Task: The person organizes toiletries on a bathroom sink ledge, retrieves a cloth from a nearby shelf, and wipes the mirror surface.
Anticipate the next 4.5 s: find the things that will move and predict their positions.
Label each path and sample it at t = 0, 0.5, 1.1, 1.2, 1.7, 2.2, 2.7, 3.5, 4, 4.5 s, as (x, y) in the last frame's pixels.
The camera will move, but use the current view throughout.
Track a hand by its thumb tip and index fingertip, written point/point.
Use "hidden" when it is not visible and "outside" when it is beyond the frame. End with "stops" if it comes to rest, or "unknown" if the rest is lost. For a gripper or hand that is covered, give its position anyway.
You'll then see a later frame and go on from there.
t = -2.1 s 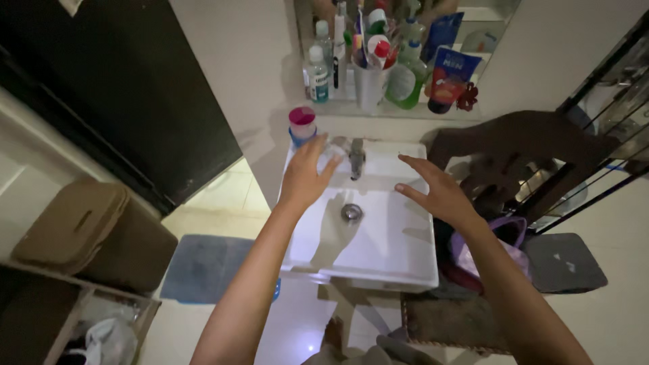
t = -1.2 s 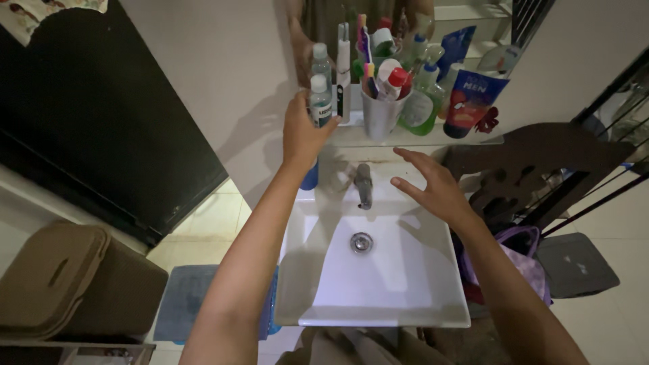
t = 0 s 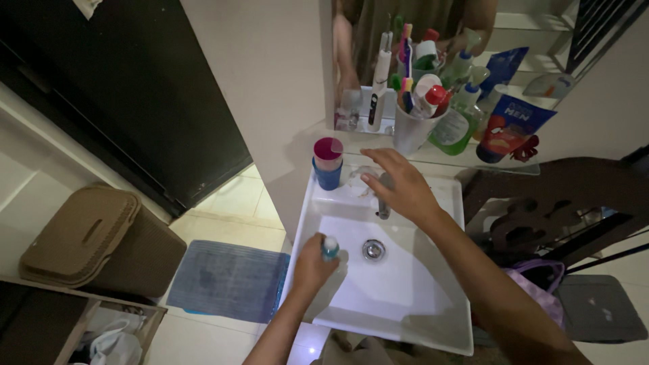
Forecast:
small mouthwash bottle: (330, 249) (330, 264) (341, 271) stops
white electric toothbrush: (376, 101) (376, 101) (376, 101) (376, 101) (389, 82) (383, 105) (385, 246) (371, 277) (375, 280) (377, 286)
white cup with toothbrushes and toothpaste: (416, 124) (416, 124) (416, 124) (416, 124) (423, 124) (420, 139) (419, 251) (405, 283) (409, 288) (409, 288)
left hand: (337, 260)/(326, 239) (334, 274)/(327, 258) (368, 126)/(359, 99) (385, 104)/(376, 72) (395, 98)/(383, 79) (393, 124)/(379, 108) (389, 259)/(380, 244) (377, 291)/(377, 270) (365, 299)/(377, 269) (409, 169)/(411, 140)
right hand: (364, 178)/(363, 151) (389, 164)/(392, 138) (437, 134)/(443, 106) (437, 132)/(441, 104) (436, 135)/(438, 117) (438, 143)/(446, 133) (435, 266)/(435, 261) (421, 300)/(419, 293) (446, 273)/(439, 261) (461, 130)/(491, 98)

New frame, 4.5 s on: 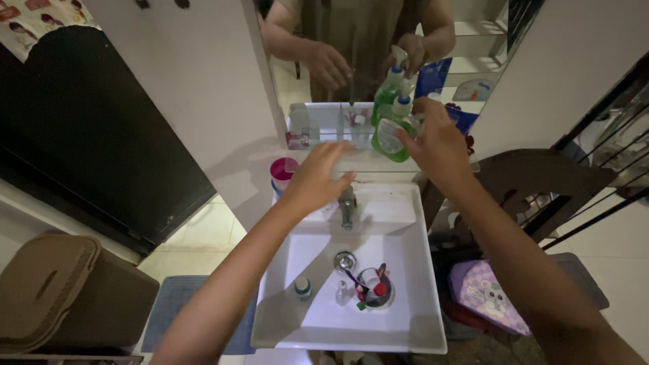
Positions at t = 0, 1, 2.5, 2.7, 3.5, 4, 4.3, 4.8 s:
green soap pump bottle: (393, 135) (397, 217) (386, 260) stops
blue and red face wash tube: (461, 122) (461, 122) (453, 129) (448, 134) (324, 247) (319, 254) stops
dark red hair claw clip: (469, 145) (469, 145) (469, 145) (469, 145) (469, 145) (459, 141) (440, 185) (390, 242)
left hand: (354, 175)/(352, 148) (362, 165)/(361, 143) (435, 142)/(426, 127) (437, 139)/(424, 125) (319, 250)/(312, 237) (314, 254)/(310, 245) (311, 257)/(307, 248) (308, 254)/(310, 235)
right hand: (395, 133)/(415, 102) (402, 226)/(409, 200) (451, 139)/(465, 127) (451, 143)/(459, 136) (465, 158)/(478, 141) (468, 142)/(472, 133) (454, 187)/(452, 174) (400, 245)/(393, 237)

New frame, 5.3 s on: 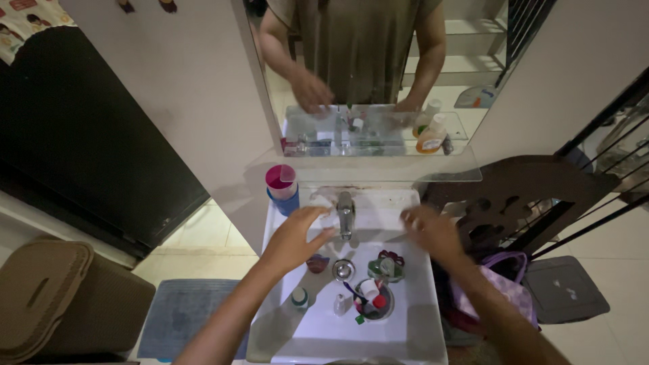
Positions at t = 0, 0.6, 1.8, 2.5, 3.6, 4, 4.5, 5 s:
small amber bottle with white cap: (432, 135) (432, 131) (396, 321) stops
left hand: (330, 235)/(327, 210) (354, 186)/(348, 151) (337, 200)/(328, 161) (343, 205)/(333, 161) (383, 194)/(377, 148) (389, 197)/(384, 151) (408, 216)/(408, 169) (378, 221)/(378, 170)
right hand: (407, 226)/(408, 219) (425, 139)/(439, 115) (398, 330)/(392, 314) (404, 258)/(388, 202) (428, 248)/(419, 198) (446, 253)/(440, 197) (489, 276)/(488, 217) (451, 278)/(450, 213)

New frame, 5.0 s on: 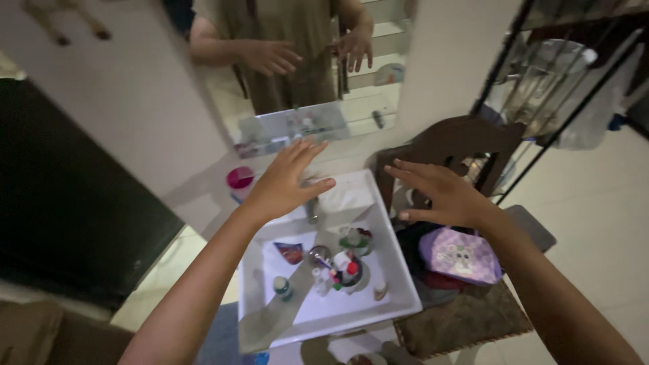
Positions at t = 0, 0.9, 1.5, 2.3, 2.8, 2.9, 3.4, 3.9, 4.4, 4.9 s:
left hand: (332, 186)/(323, 144) (161, 252)/(149, 205) (60, 264)/(48, 217) outside outside outside outside unknown
right hand: (403, 220)/(391, 167) (266, 253)/(248, 199) (199, 248)/(177, 197) (102, 256)/(85, 202) (64, 274)/(42, 218) (45, 282)/(24, 226) outside outside outside unknown

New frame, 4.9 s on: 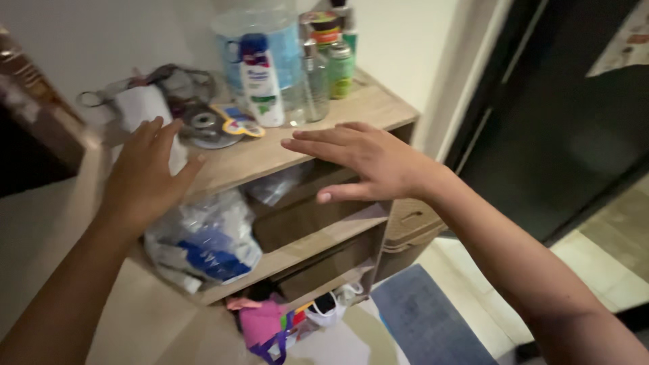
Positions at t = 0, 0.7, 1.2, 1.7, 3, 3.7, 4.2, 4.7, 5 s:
white wiping cloth: (145, 114) (123, 130) (151, 74) (485, 214) outside outside outside outside outside
left hand: (200, 161)/(175, 123) (157, 168)/(147, 158) (135, 124)/(146, 106) (441, 223)/(457, 217) outside outside outside outside outside
right hand: (320, 203)/(289, 140) (242, 224)/(202, 161) (286, 210)/(257, 147) (476, 250)/(478, 170) outside outside outside outside outside

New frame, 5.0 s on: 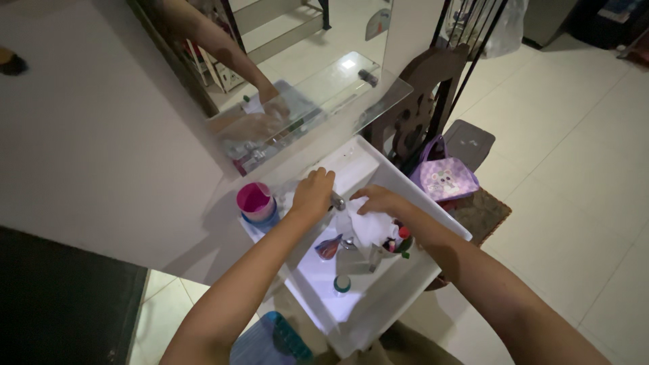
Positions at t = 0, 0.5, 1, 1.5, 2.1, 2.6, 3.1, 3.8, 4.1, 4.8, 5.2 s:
white wiping cloth: (369, 223) (356, 227) (353, 226) (363, 219) (378, 206) (368, 202) (369, 191) (394, 119) (401, 76) (317, 132) (341, 107)
chrome faucet handle: (323, 188) (323, 187) (323, 185) (317, 179) stops
left hand: (326, 194)/(329, 184) (325, 193)/(325, 187) (323, 187)/(324, 180) (325, 194)/(322, 183) (366, 193)/(365, 186) (370, 185)/(360, 184) (370, 193)/(378, 187) (354, 190)/(354, 179) (349, 187)/(350, 178) (338, 161)/(329, 161) (317, 149)/(306, 153)
right hand: (362, 214)/(352, 201) (353, 215)/(348, 203) (353, 216)/(345, 205) (358, 201)/(351, 199) (376, 192)/(367, 180) (386, 173)/(386, 164) (383, 182)/(370, 187) (416, 114)/(410, 98) (407, 74)/(413, 44) (293, 175)/(284, 142) (335, 147)/(318, 120)

